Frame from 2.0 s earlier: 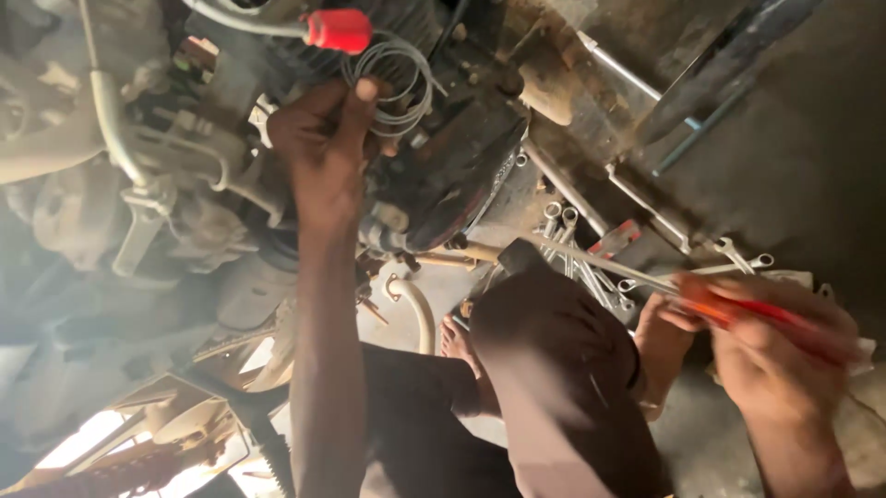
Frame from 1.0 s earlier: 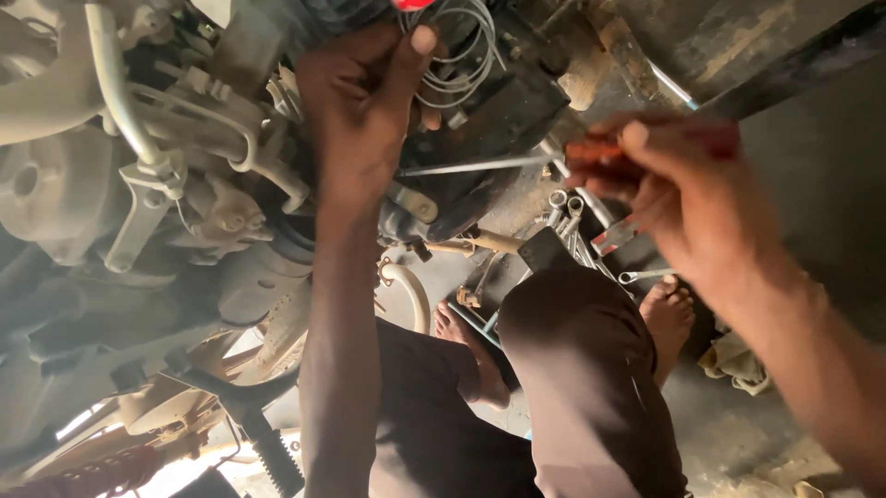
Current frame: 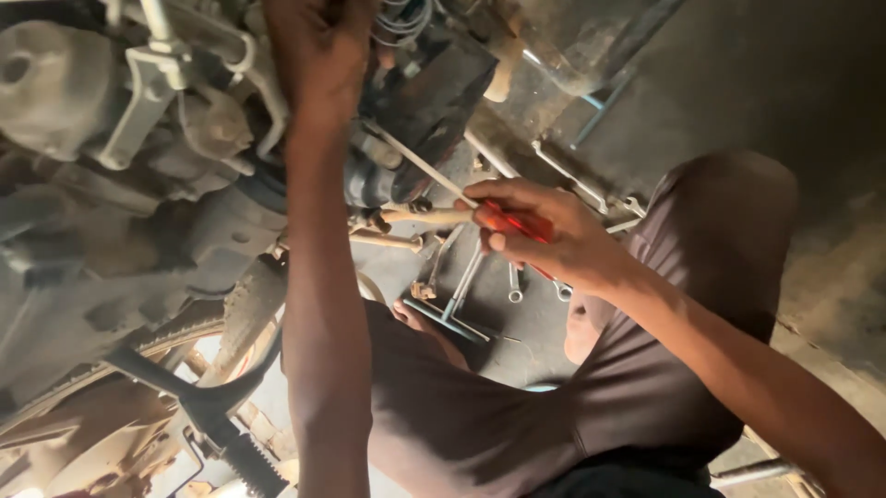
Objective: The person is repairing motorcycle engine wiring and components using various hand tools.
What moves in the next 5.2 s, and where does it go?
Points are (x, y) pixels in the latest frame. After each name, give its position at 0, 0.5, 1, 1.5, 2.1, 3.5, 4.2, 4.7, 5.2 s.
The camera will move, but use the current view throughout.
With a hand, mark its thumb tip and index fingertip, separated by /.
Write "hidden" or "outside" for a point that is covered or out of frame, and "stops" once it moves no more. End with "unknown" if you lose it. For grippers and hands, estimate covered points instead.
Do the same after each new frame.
red-handled screwdriver: (480, 209) (477, 197) (485, 190) (497, 164) (506, 139) hidden hidden hidden hidden
coiled steel cable: (399, 17) (394, 27) (396, 32) (395, 37) (402, 45) hidden (241, 213) (289, 194) (394, 230)
left hand: outside/(376, 6) outside/(368, 15) outside/(371, 22) outside/(374, 29) (368, 9)/(381, 30) (414, 110)/(408, 103) (222, 239)/(242, 214) (244, 235)/(254, 211) (322, 209)/(329, 199)
right hand: (493, 247)/(467, 197) (497, 235)/(469, 189) (509, 224)/(480, 181) (531, 198)/(492, 158) (542, 153)/(495, 141) (736, 208)/(747, 198) (309, 204)/(279, 163) (304, 200)/(288, 180) (371, 271)/(360, 226)

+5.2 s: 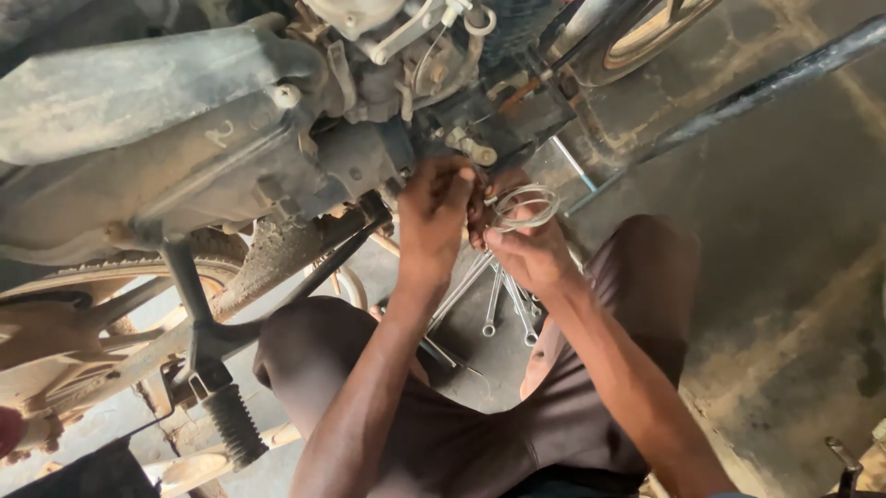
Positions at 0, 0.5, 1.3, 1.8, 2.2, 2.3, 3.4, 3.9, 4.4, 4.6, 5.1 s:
coiled steel cable: (525, 208) (543, 200) (531, 202) (515, 197) (509, 189) (510, 179) (510, 190) (507, 195) (516, 188) (510, 201) (528, 178)
left hand: (464, 172)/(467, 168) (505, 173)/(502, 169) (505, 174)/(504, 168) (477, 161)/(496, 169) (463, 149)/(487, 159) (466, 147)/(487, 158) (481, 170)/(493, 179) (473, 172)/(489, 179) (482, 164)/(490, 173) (478, 168)/(483, 174) (497, 163)/(503, 160)
right hand: (495, 234)/(493, 196) (578, 226)/(540, 192) (546, 193)/(534, 181) (489, 134)/(475, 100) (502, 128)/(475, 104) (500, 114)/(473, 92) (466, 125)/(449, 110) (505, 111)/(499, 86) (543, 130)/(547, 108) (547, 126)/(553, 105) (557, 126)/(565, 106)

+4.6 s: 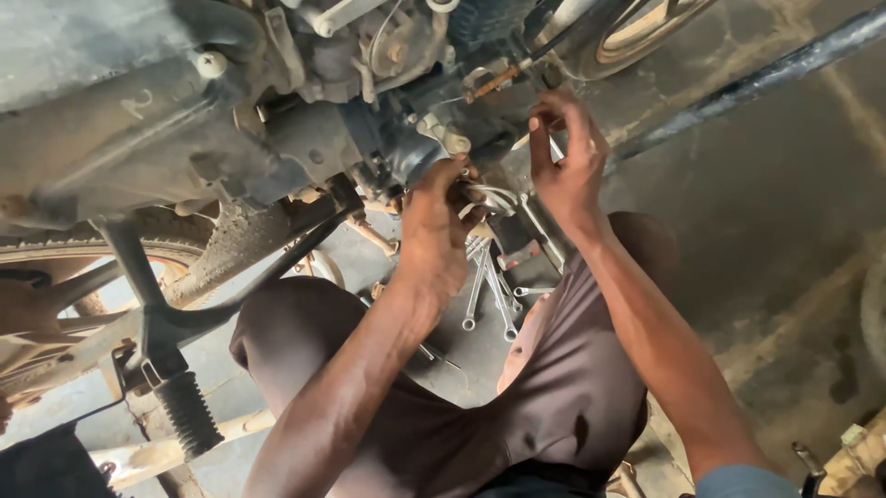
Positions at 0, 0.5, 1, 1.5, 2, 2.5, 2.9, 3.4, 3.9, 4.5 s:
coiled steel cable: (489, 199) (510, 176) (513, 169) (465, 172) (468, 172) (479, 160) (476, 164) hidden hidden (432, 104)
left hand: (456, 160)/(461, 167) (477, 156)/(484, 153) (473, 150)/(474, 151) (429, 133)/(440, 137) (433, 133)/(446, 144) (444, 153)/(455, 152) (444, 144)/(453, 152) (433, 152)/(442, 147) (404, 143)/(392, 156) (399, 137)/(396, 108)
right hand: (537, 119)/(545, 96) (548, 120)/(558, 98) (547, 121)/(556, 98) (487, 122)/(479, 90) (438, 137)/(398, 106) (466, 167)/(453, 139) (468, 168)/(463, 142) (465, 184)/(467, 178) (461, 162)/(475, 176) (421, 134)/(427, 126)

